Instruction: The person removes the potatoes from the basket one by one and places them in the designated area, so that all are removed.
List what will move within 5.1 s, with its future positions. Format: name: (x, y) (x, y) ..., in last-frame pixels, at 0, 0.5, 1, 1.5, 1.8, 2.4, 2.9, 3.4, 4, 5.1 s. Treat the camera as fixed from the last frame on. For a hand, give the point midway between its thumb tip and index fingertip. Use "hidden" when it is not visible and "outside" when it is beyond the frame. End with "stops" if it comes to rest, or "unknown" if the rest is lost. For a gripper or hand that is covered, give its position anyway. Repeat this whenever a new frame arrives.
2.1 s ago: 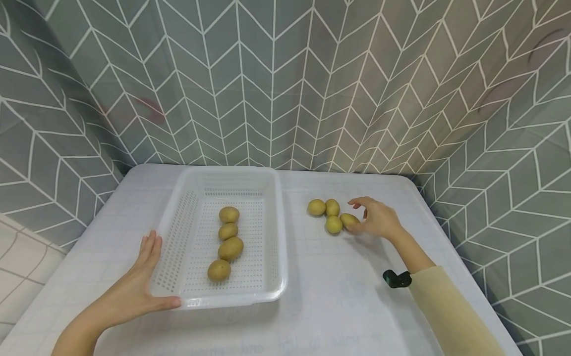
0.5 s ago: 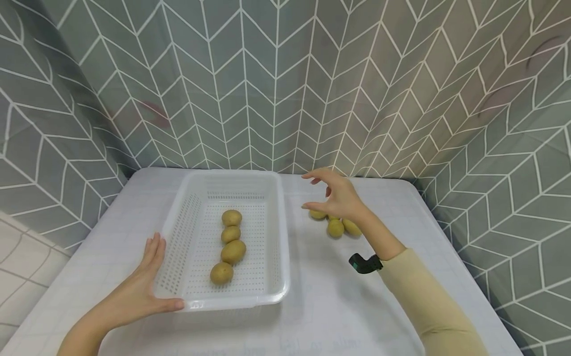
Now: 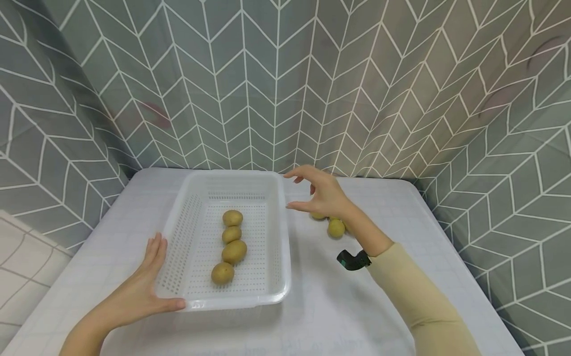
round yellow potato: (222, 274) (222, 274) (222, 274) (222, 274) (222, 274) (222, 274) (222, 274) (222, 274) (220, 275) (202, 219)
right hand: (285, 192) (257, 196) (229, 203) (211, 209) (202, 212) (188, 234) (192, 266) (213, 278) (223, 281) (198, 224)

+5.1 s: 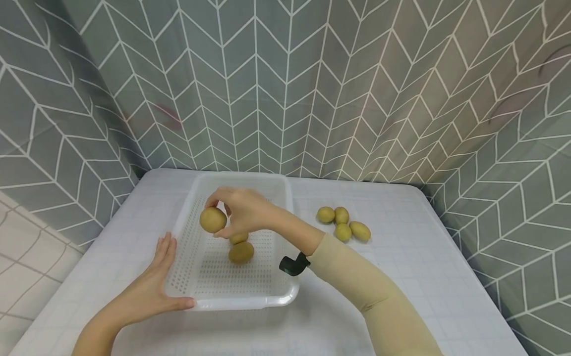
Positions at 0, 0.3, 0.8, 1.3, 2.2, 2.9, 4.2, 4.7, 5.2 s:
round yellow potato: (212, 220) (216, 208) (232, 196) (255, 187) (281, 178) (302, 176) (339, 181) (350, 188) (350, 196)
right hand: (208, 224) (212, 213) (226, 200) (249, 189) (275, 180) (298, 179) (335, 184) (346, 190) (347, 199)

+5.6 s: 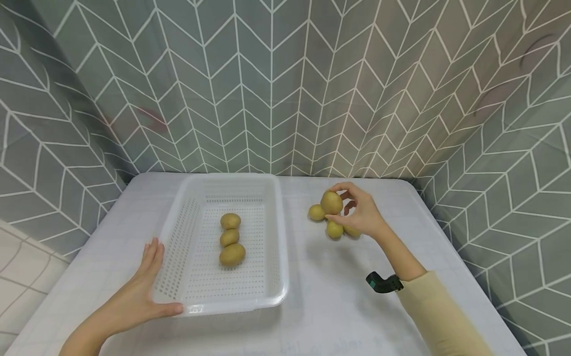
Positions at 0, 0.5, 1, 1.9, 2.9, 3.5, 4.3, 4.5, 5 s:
round yellow potato: (331, 203) (323, 212) (321, 223) (317, 226) (302, 228) stops
right hand: (329, 205) (320, 215) (318, 226) (315, 228) (319, 210) (296, 208) (263, 208) (253, 209) (226, 212)

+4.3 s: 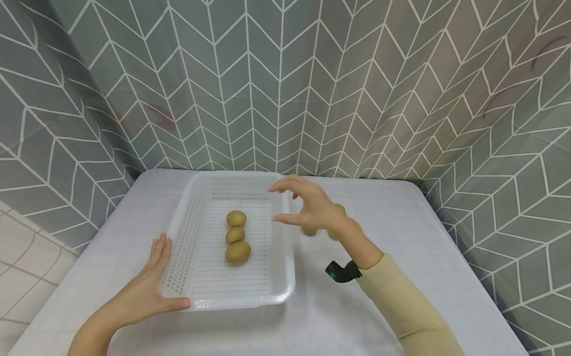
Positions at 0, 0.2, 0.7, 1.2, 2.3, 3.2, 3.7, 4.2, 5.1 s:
large oval yellow potato: (237, 252) (237, 252) (237, 252) (237, 252) (237, 252) (239, 255) (239, 256) (221, 243) (206, 204)
right hand: (270, 206) (260, 207) (234, 209) (205, 218) (202, 239) (226, 255) (231, 257) (222, 247) (204, 204)

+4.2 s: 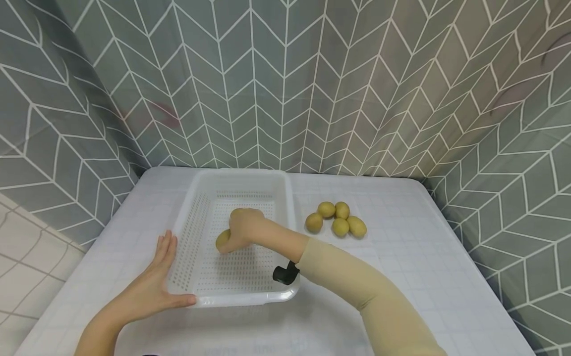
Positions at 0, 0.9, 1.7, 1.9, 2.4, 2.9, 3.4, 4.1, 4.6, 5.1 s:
large oval yellow potato: (226, 240) (211, 201) (240, 194) (252, 192) (274, 189) (294, 187) (313, 191) (339, 194) (351, 198) (342, 210)
right hand: (227, 245) (209, 201) (239, 194) (251, 191) (272, 188) (294, 186) (314, 189) (341, 193) (352, 197) (344, 210)

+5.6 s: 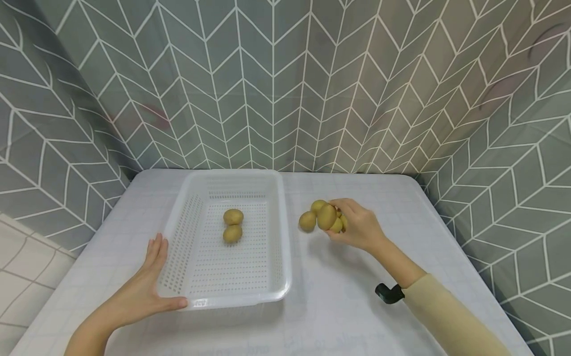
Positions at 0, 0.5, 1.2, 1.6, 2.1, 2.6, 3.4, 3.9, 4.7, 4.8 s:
large oval yellow potato: (327, 217) (322, 230) (318, 229) (314, 231) (314, 231) (314, 231) (314, 231) (314, 231) (314, 231) hidden
right hand: (328, 219) (322, 232) (319, 230) (323, 221) (325, 210) (315, 197) (286, 190) (263, 191) (226, 189) (220, 190)

